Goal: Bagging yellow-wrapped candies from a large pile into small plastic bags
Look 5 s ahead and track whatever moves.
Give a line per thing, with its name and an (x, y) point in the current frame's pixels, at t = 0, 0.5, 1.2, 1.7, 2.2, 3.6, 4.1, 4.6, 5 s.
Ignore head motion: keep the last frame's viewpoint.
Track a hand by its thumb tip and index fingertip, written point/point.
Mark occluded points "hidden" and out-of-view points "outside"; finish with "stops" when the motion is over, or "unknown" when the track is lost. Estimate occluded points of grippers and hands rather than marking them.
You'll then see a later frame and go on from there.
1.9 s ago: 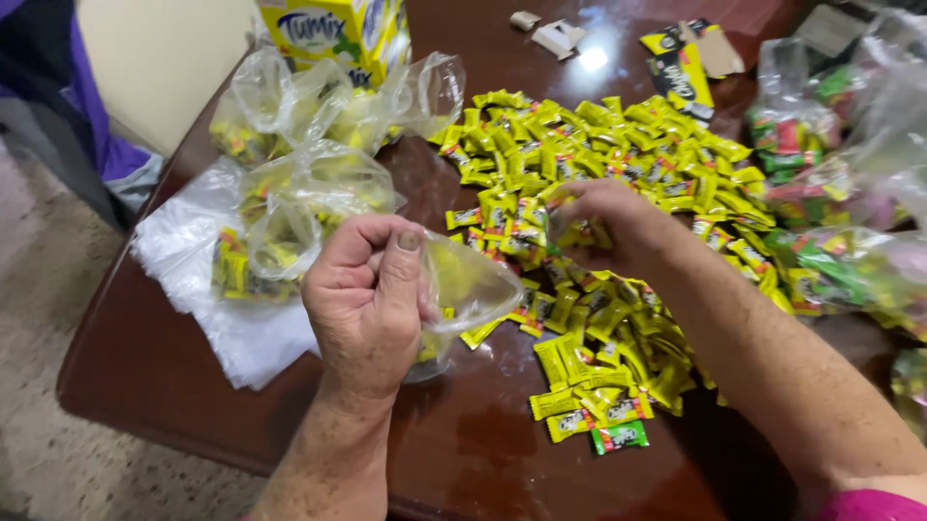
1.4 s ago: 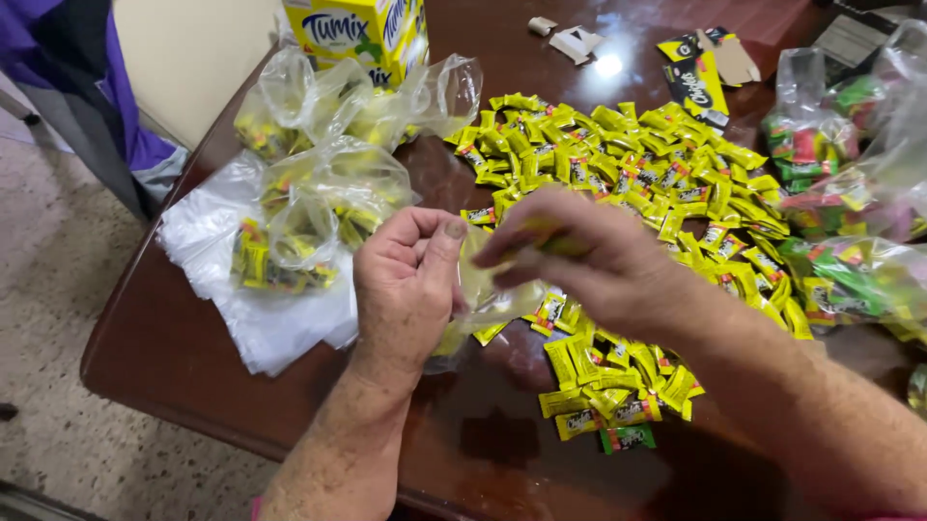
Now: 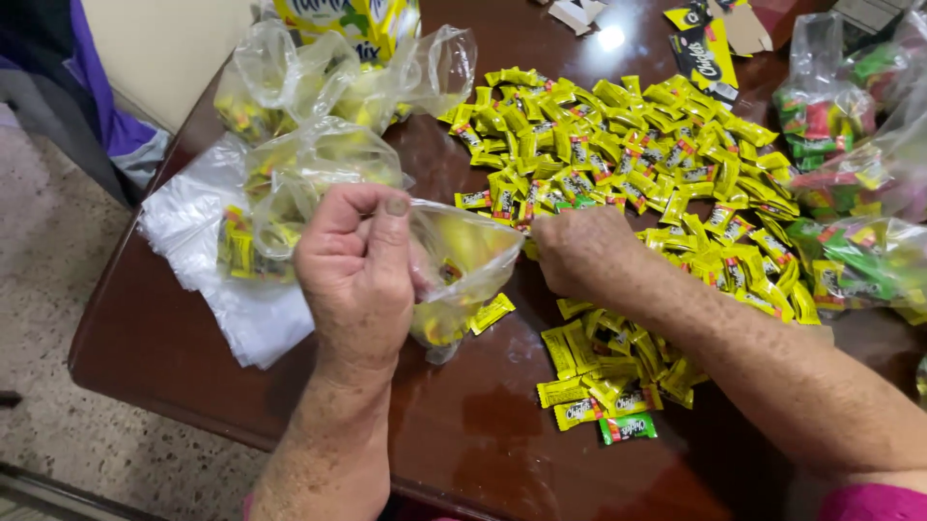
small clear plastic bag of yellow candies: (456, 275) (465, 285) (415, 274) (414, 276) (433, 277) (451, 304) (475, 277) (481, 278) (485, 280)
handful of yellow-wrapped candies: (533, 246) (502, 256) hidden hidden hidden hidden hidden hidden hidden
handful of yellow-wrapped candies: hidden hidden (479, 317) (530, 286) (585, 252) hidden hidden hidden hidden
handful of yellow-wrapped candies: hidden hidden hidden hidden hidden hidden (568, 299) (549, 303) (630, 251)
left hand: (400, 197)/(402, 214) (437, 210)/(442, 225) (339, 194)/(345, 206) (338, 194)/(342, 206) (368, 198)/(371, 210) (429, 217)/(427, 223) (432, 214)/(429, 228) (439, 214)/(435, 229) (446, 217)/(442, 231)
right hand: (549, 250)/(555, 244) (535, 256)/(535, 245) (507, 315)/(474, 296) (434, 274)/(421, 244) (587, 260)/(558, 233) (455, 280)/(435, 251) (550, 360)/(570, 334) (563, 305)/(548, 294) (615, 237)/(602, 240)

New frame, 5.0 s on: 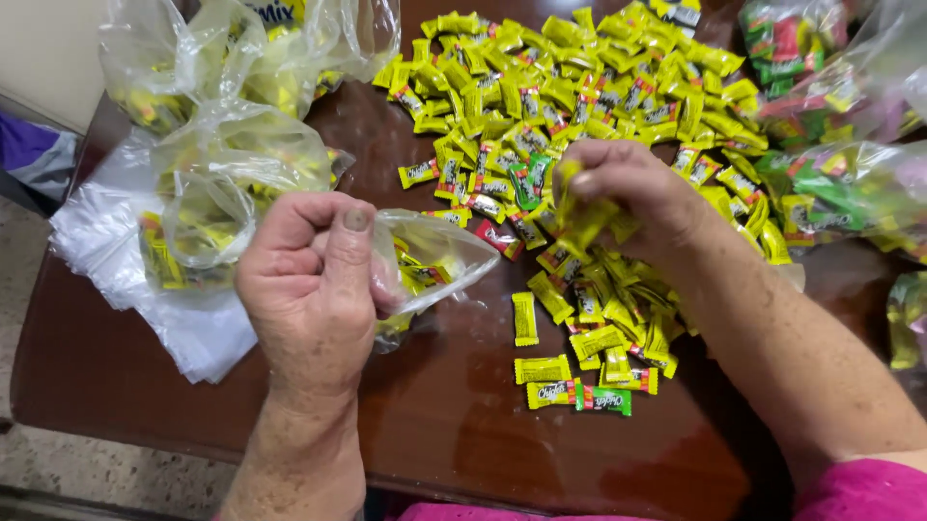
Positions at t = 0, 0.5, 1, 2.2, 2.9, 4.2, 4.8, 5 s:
small clear plastic bag of yellow candies: (420, 272) (424, 273) (427, 272) (391, 279) (423, 279) (418, 280) (426, 283) (426, 283)
handful of yellow-wrapped candies: (587, 214) (593, 265) (528, 290) hidden hidden hidden hidden hidden
handful of yellow-wrapped candies: hidden hidden hidden hidden (539, 283) (559, 197) (621, 184) (588, 204)
left hand: (363, 208)/(364, 222) (365, 208)/(367, 221) (377, 208)/(376, 221) (325, 185)/(342, 207) (345, 212)/(333, 215) stops
right hand: (569, 201)/(557, 205) (540, 248)/(542, 252) (531, 308)/(542, 298) (364, 226)/(363, 213) (560, 297)/(568, 280) (542, 214)/(560, 224) (628, 177)/(579, 183) (603, 149)/(535, 187)

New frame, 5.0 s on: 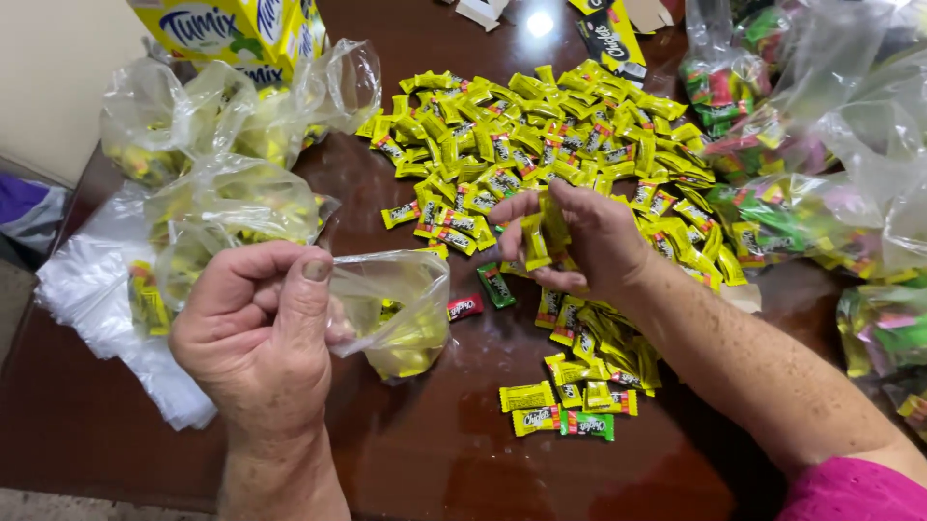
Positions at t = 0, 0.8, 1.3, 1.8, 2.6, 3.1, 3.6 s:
small clear plastic bag of yellow candies: (397, 314) (398, 310) (389, 310) (370, 312) (362, 268) (285, 269) (285, 269)
handful of yellow-wrapped candies: (545, 234) (477, 174) (371, 203) hidden hidden hidden hidden
left hand: (317, 256)/(309, 256) (337, 249)/(345, 257) (317, 236)/(334, 248) (284, 232)/(297, 244) (390, 267)/(390, 262) (174, 223)/(27, 208) (51, 217)/(103, 230)
right hand: (553, 186)/(497, 221) (444, 204)/(441, 204) (302, 113)/(348, 193) (334, 303)/(340, 282) (345, 304)/(364, 296) (576, 299)/(582, 291) (577, 308)/(575, 299)

